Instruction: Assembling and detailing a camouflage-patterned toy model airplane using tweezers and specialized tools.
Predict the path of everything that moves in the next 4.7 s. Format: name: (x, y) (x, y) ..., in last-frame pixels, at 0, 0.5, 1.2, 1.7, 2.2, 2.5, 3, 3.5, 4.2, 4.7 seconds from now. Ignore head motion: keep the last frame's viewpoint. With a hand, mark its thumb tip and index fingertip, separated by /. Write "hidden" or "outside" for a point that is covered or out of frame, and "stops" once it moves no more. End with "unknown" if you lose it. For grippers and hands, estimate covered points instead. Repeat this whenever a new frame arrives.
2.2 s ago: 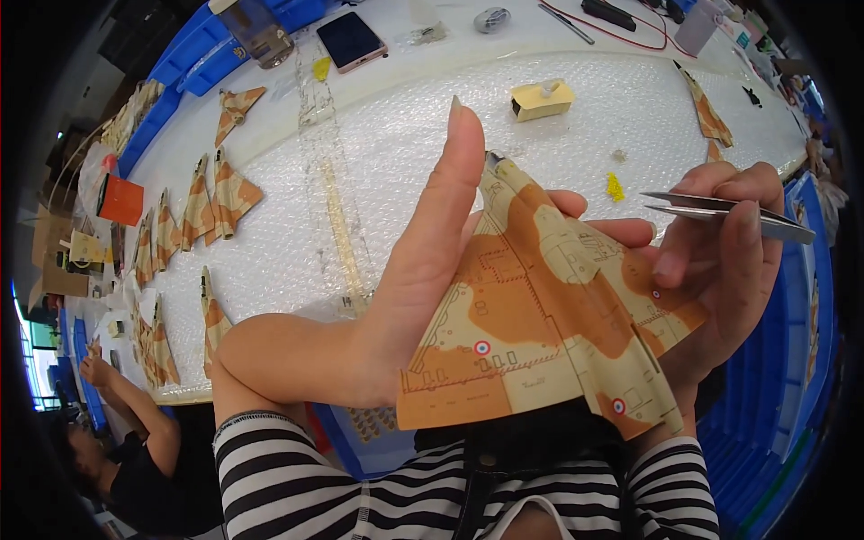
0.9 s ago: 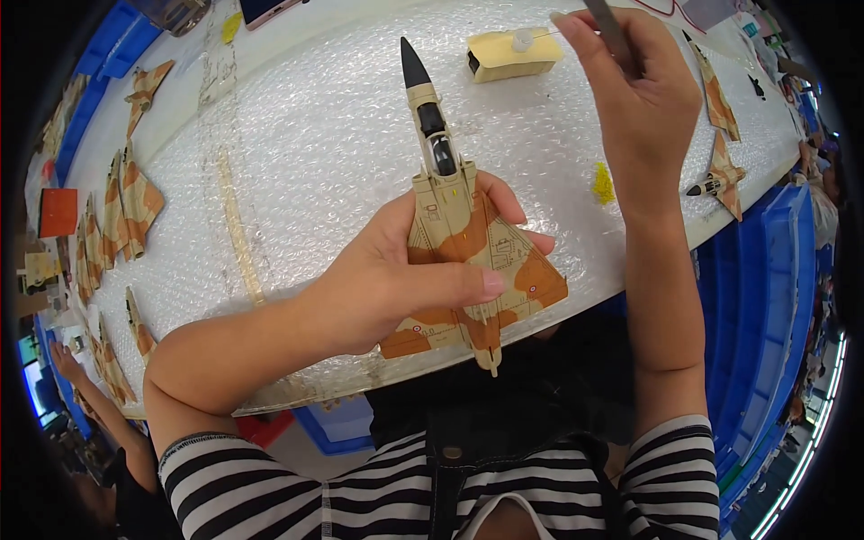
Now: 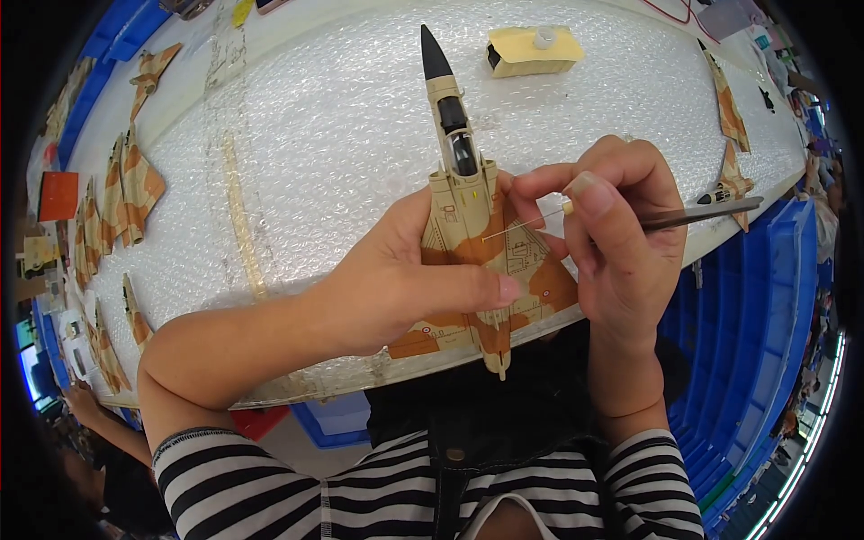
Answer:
camouflage model airplane: (475, 243) (476, 243) (470, 246) (474, 238) (478, 243) (479, 242) (473, 244) (468, 240) (760, 344) (772, 434)
metal tweezers: (682, 217) (682, 216) (625, 15) (697, 156) (676, 178) (677, 174) (661, 27) (666, 88) (786, 363) hidden
thin needle applicator: (535, 220) (534, 219) (565, 28) (551, 149) (532, 167) (530, 164) (586, 31) (596, 62) hidden hidden
left hand: (509, 293)/(525, 216) (511, 288)/(525, 209) (505, 290)/(528, 217) (508, 288)/(527, 214) (504, 293)/(525, 174) (510, 283)/(524, 213) (509, 291)/(530, 218) (493, 285)/(521, 210) unknown
right hand: (585, 181)/(589, 190) (580, 185)/(585, 188) (585, 10)/(595, 17) (597, 103)/(593, 118) (578, 126)/(580, 145) (567, 138)/(576, 144) (620, 17)/(620, 32) (633, 73)/(637, 67) (752, 391)/(754, 356) unknown

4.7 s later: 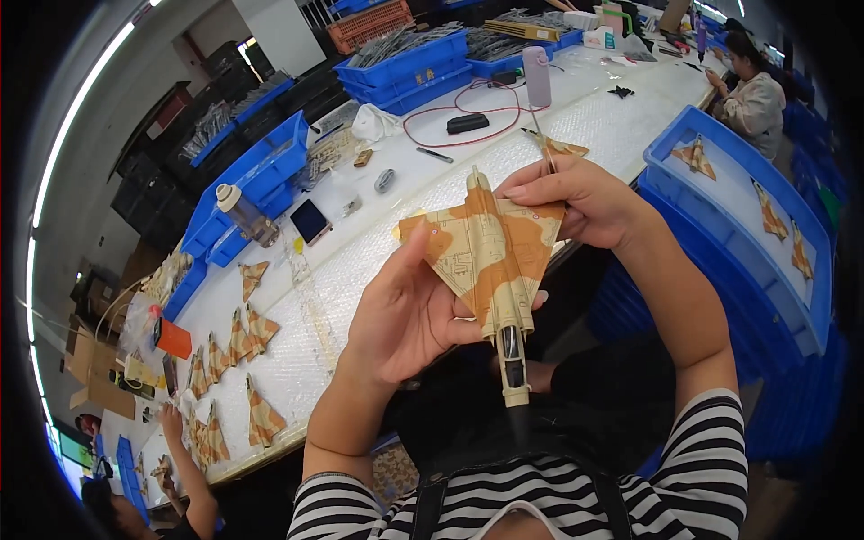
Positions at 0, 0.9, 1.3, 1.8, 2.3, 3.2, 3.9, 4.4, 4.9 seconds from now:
camouflage model airplane: (494, 259) (510, 280) (311, 372) (280, 372) (290, 373) stops
metal tweezers: (543, 143) (529, 167) (639, 232) (658, 256) (648, 275) (747, 252) hidden hidden hidden
left hand: (421, 245)/(477, 218) (417, 272)/(484, 260) (292, 385)/(310, 370) (259, 379)/(276, 369) (261, 397)/(259, 383) (446, 298)/(410, 267) (427, 301)/(402, 274) (436, 301)/(418, 272) (448, 301)/(437, 271)
right hand: (520, 190)/(500, 195) (498, 224)/(483, 237) (623, 235)/(610, 242) (646, 255)/(633, 256) (636, 278)/(628, 282) (738, 215)/(726, 199) (696, 165)/(705, 168) (698, 162)/(704, 167) (710, 152)/(706, 155)

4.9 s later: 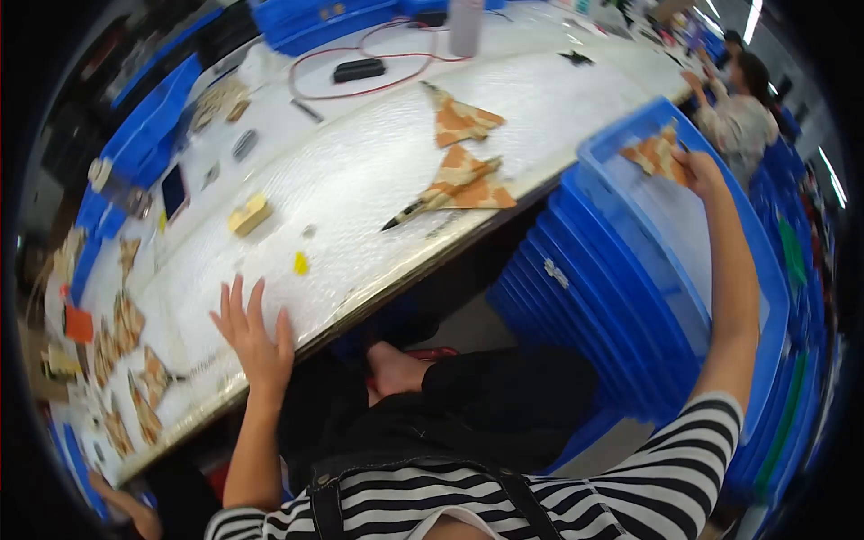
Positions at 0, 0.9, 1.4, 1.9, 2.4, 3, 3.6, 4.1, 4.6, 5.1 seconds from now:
camouflage model airplane: (659, 155) (250, 325) (223, 360) (208, 363) (211, 371) (203, 375) stops
metal tweezers: hidden (269, 294) (248, 180) (247, 204) (249, 196) (228, 196) (204, 307) (204, 307) (203, 308) (212, 260)
thin needle applicator: hidden hidden hidden hidden (232, 208) (215, 207) (192, 325) (192, 326) (192, 327) (203, 274)
left hand: (280, 316)/(264, 282) (242, 338)/(255, 304) (234, 365)/(242, 347) (233, 379)/(232, 367) (231, 389)/(230, 378) (216, 390)/(224, 376) stops
right hand: (676, 154)/(669, 155) (247, 301)/(253, 289) (233, 191)/(241, 189) (241, 209)/(238, 204) (238, 201)/(240, 196) (214, 202)/(222, 198) (197, 303)/(198, 307) unknown

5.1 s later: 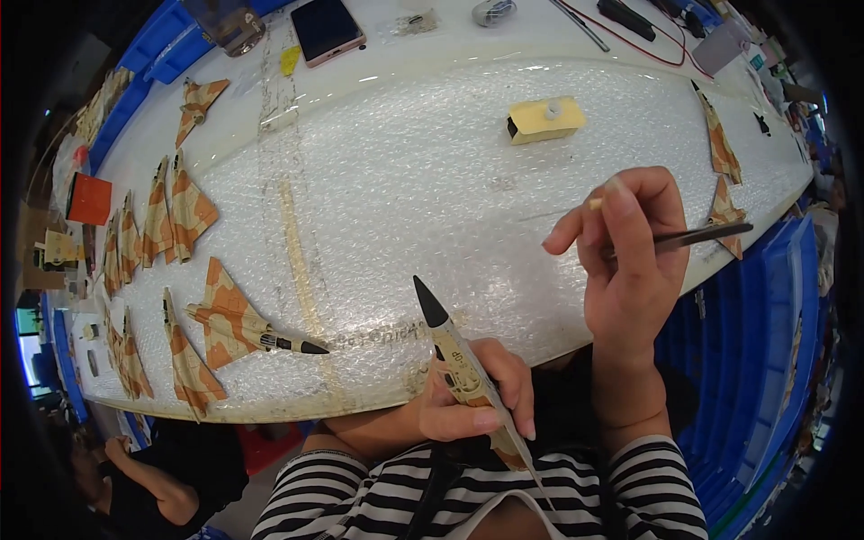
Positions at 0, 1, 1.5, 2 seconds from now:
camouflage model airplane: (482, 398) (545, 368) stops
metal tweezers: (686, 239) (721, 281) (692, 365) (685, 379)
thin needle applicator: (564, 211) (601, 234) (585, 310) (575, 312)
left hand: (500, 419)/(513, 397) (561, 372)/(564, 319) (577, 377)/(575, 326) (574, 374)/(573, 326)
right hand: (613, 193)/(609, 195) (648, 223)/(646, 209) (631, 288)/(627, 290) (614, 302)/(620, 299)

